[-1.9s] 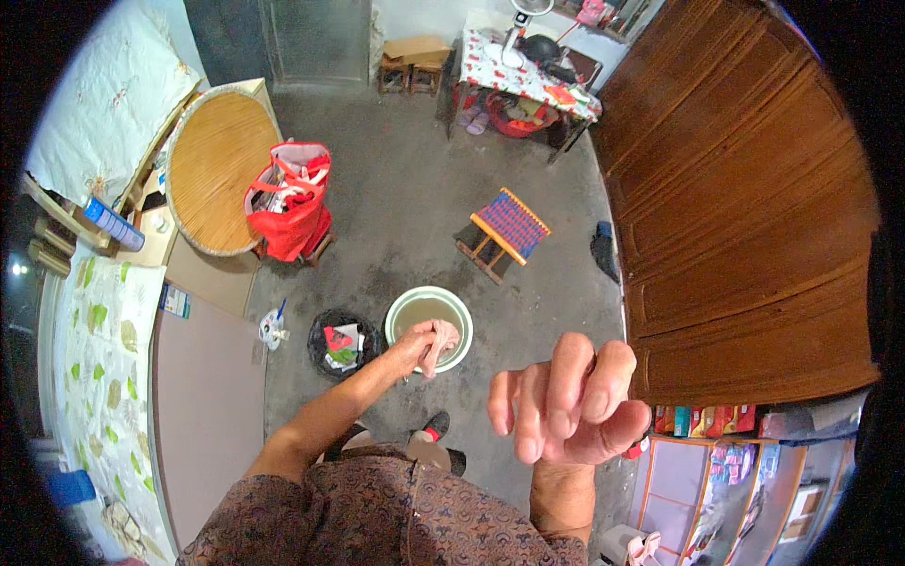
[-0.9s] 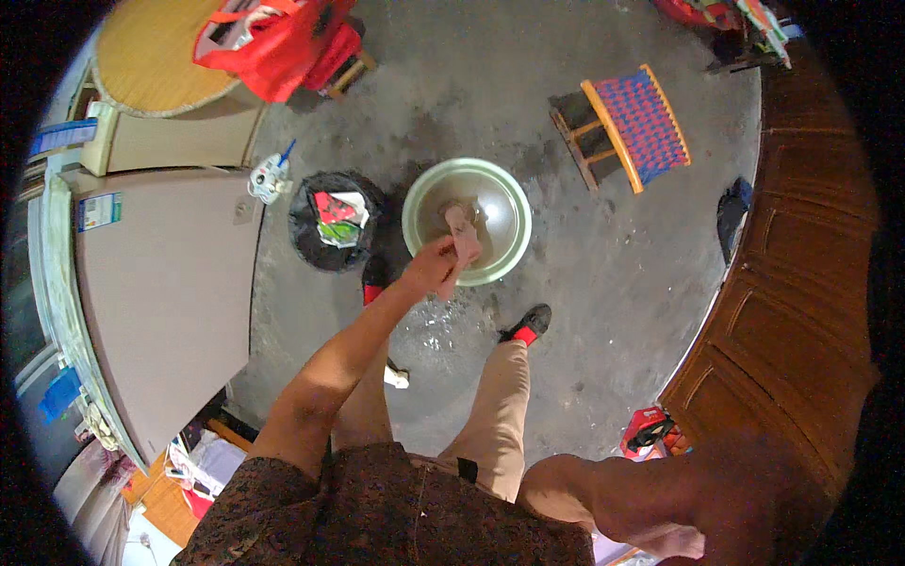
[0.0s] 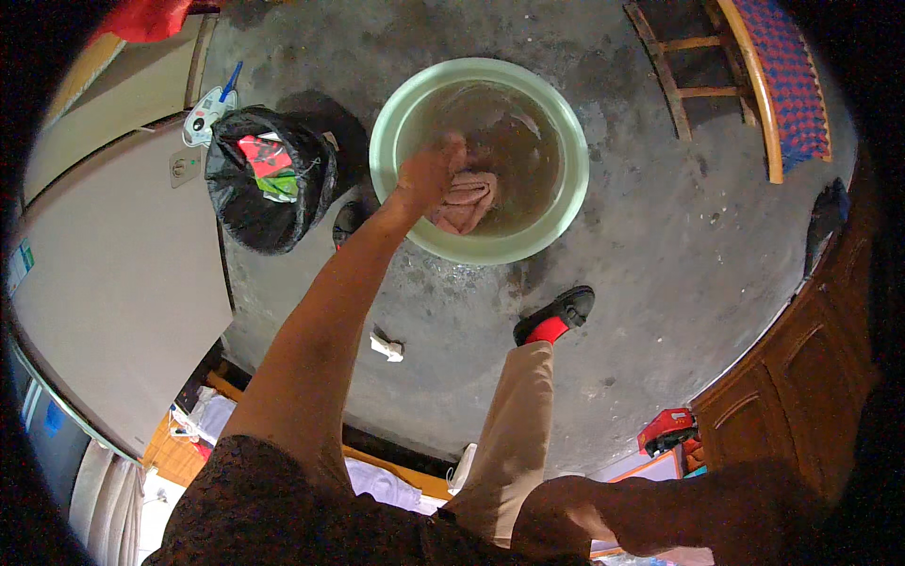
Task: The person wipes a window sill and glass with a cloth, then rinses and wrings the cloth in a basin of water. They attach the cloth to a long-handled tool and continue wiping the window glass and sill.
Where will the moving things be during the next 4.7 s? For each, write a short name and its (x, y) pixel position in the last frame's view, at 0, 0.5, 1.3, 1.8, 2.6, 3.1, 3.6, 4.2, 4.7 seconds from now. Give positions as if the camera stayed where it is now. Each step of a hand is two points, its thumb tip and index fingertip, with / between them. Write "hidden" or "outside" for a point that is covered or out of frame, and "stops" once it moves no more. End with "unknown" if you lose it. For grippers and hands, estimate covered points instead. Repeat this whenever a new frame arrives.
pink cloth: (464, 200) (463, 188) (494, 197) (486, 179) (499, 199) (479, 173) (460, 161) (452, 181) (473, 156)
left hand: (449, 168)/(451, 150) (459, 178)/(455, 170) (511, 220)/(501, 209) (467, 191)/(472, 168) (516, 224)/(509, 218) (411, 178)/(412, 173) (426, 170)/(419, 160) (441, 195)/(451, 192) (424, 147)/(430, 141)

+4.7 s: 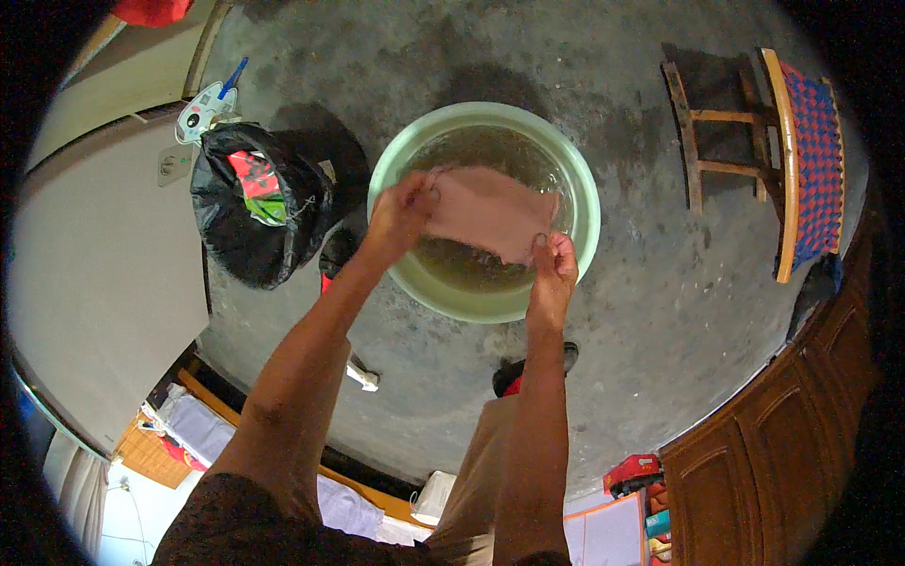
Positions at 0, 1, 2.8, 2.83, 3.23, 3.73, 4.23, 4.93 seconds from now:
pink cloth: (488, 212) (473, 296) (474, 273) (474, 277) (483, 237) (448, 241) (489, 265) (498, 275)
left hand: (437, 193)/(444, 186) (441, 320)/(458, 291) (492, 263)/(483, 258) (485, 248)/(476, 246) (447, 247)/(440, 228) (504, 258)/(518, 238) (499, 333)/(500, 302) (510, 281)/(499, 267)
right hand: (537, 235)/(531, 236) (450, 332)/(461, 308) (498, 252)/(479, 239) (497, 252)/(479, 241) (516, 258)/(509, 249) (512, 274)/(502, 265) (522, 256)/(494, 239) (499, 253)/(487, 247)

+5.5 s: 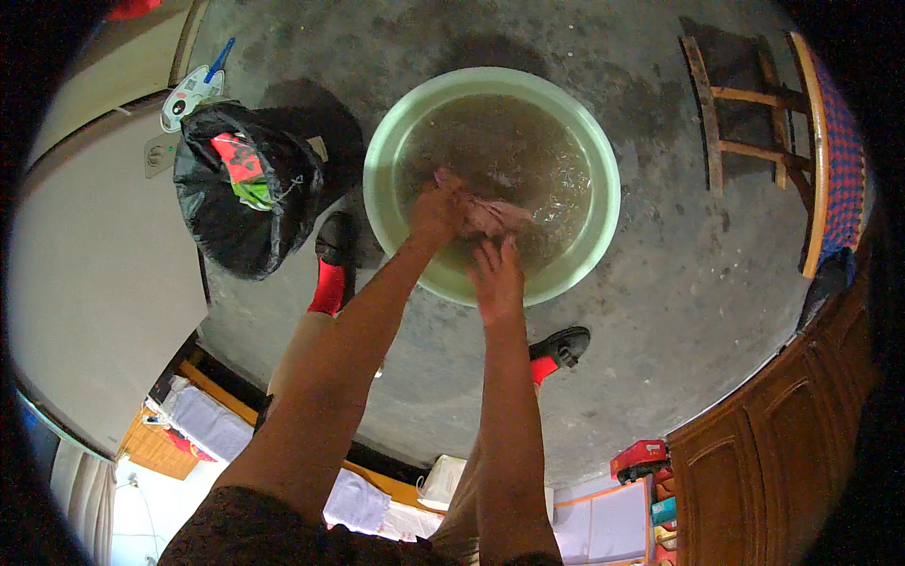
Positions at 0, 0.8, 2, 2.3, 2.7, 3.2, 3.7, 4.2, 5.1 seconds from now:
pink cloth: (481, 214) (508, 262) (466, 304) (439, 372) (453, 426) (493, 429) (499, 491) hidden hidden
left hand: (470, 203)/(464, 182) (521, 286)/(518, 272) (469, 258)/(468, 235) (480, 303)/(476, 301) (524, 400)/(503, 363) (538, 416)/(541, 387) (518, 518)/(535, 465) unknown
right hand: (514, 240)/(501, 233) (527, 232)/(506, 227) (507, 286)/(465, 264) (476, 368)/(443, 313) (382, 461)/(393, 397) (371, 460)/(419, 397) (410, 494)/(447, 444) unknown

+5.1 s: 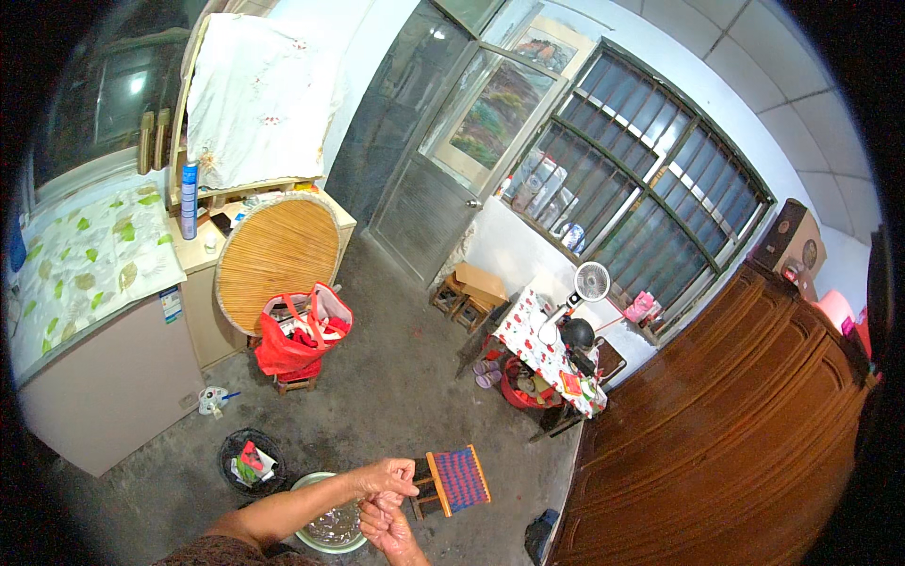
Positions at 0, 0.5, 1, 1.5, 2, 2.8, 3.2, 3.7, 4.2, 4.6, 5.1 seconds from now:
pink cloth: (386, 498) (372, 507) (370, 500) (364, 500) (374, 499) (369, 498) (333, 487) (364, 508) (323, 500) (262, 482) (219, 459)
left hand: (419, 491)/(402, 480) (402, 489)/(393, 489) (384, 473)/(378, 474) (368, 467)/(364, 471) (372, 484)/(359, 475) (375, 474)/(386, 478) (349, 466)/(357, 455) (368, 497)/(367, 470) (311, 504)/(309, 487) (237, 491)/(227, 480) (201, 474)/(201, 459)
right hand: (380, 500)/(375, 502) (352, 508)/(361, 517) (353, 497)/(358, 502) (344, 504)/(361, 505) (365, 510)/(376, 501) (382, 487)/(376, 486) (343, 474)/(336, 472) (373, 509)/(373, 506) (353, 509)/(356, 507) (293, 475)/(300, 476) (247, 462)/(256, 460)

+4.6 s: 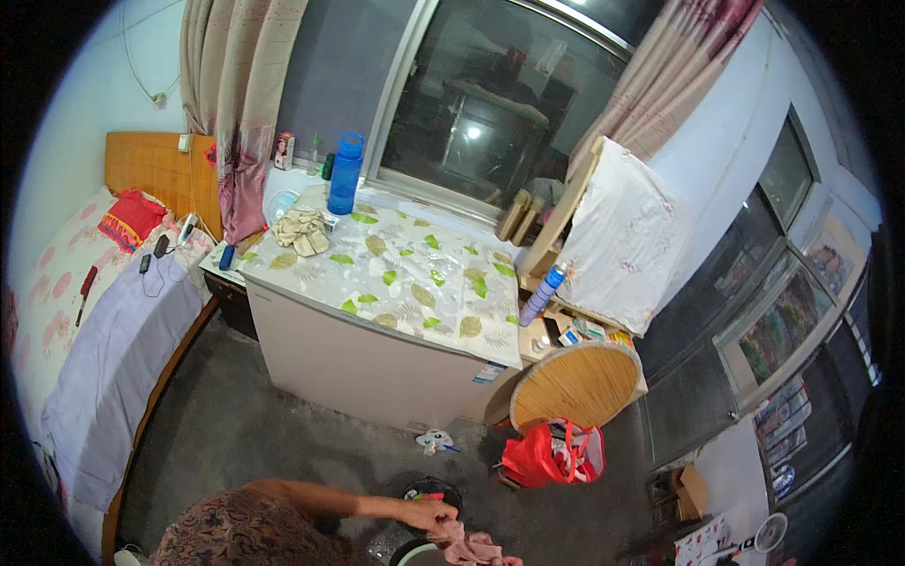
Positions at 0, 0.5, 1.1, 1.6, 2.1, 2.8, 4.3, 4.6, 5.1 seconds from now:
pink cloth: (470, 546) (465, 515) outside outside (454, 565) outside hidden hidden hidden
left hand: (442, 536)/(443, 524) (439, 512)/(444, 501) (477, 564)/(479, 554) outside outside/(470, 559) outside outside unknown
right hand: (500, 560)/(501, 563) (492, 535)/(495, 537) outside outside (446, 565)/(452, 563) outside unknown

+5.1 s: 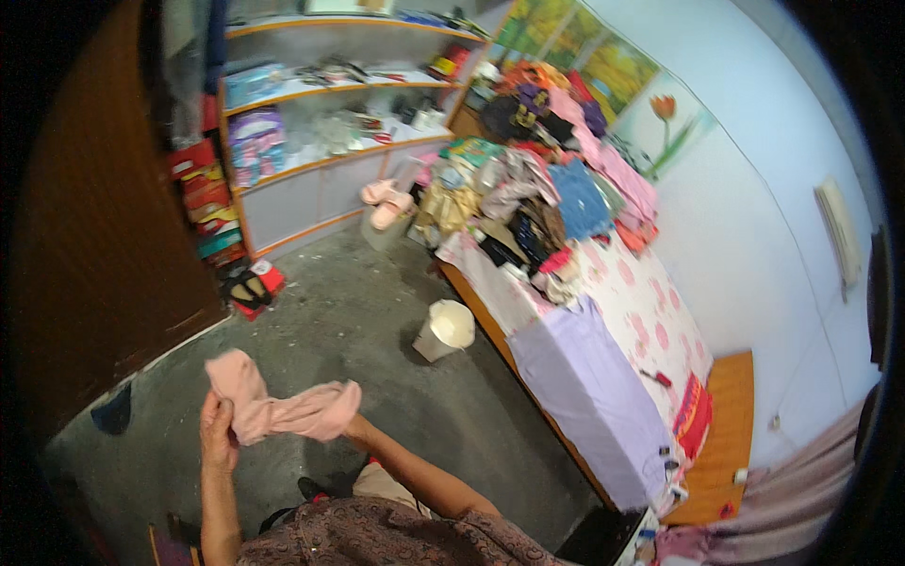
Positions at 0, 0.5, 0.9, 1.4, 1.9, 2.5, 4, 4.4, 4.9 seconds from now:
pink cloth: (280, 406) (337, 348) (464, 396) (573, 452) (611, 490) (593, 488) outside outside outside
red long-handled brush: (658, 378) (658, 378) (658, 378) (658, 378) (658, 378) (650, 379) (668, 547) outside outside
left hand: (225, 399)/(232, 379) (325, 347)/(326, 334) (465, 383)/(466, 383) (576, 440)/(571, 431) (608, 405)/(607, 401) (630, 375)/(630, 373) (662, 504)/(660, 504) (655, 532)/(653, 537) outside
right hand: (309, 412)/(303, 406) (389, 388)/(381, 384) (462, 405)/(443, 398) (583, 462)/(565, 448) (627, 507)/(616, 492) (607, 504)/(595, 498) outside outside unknown

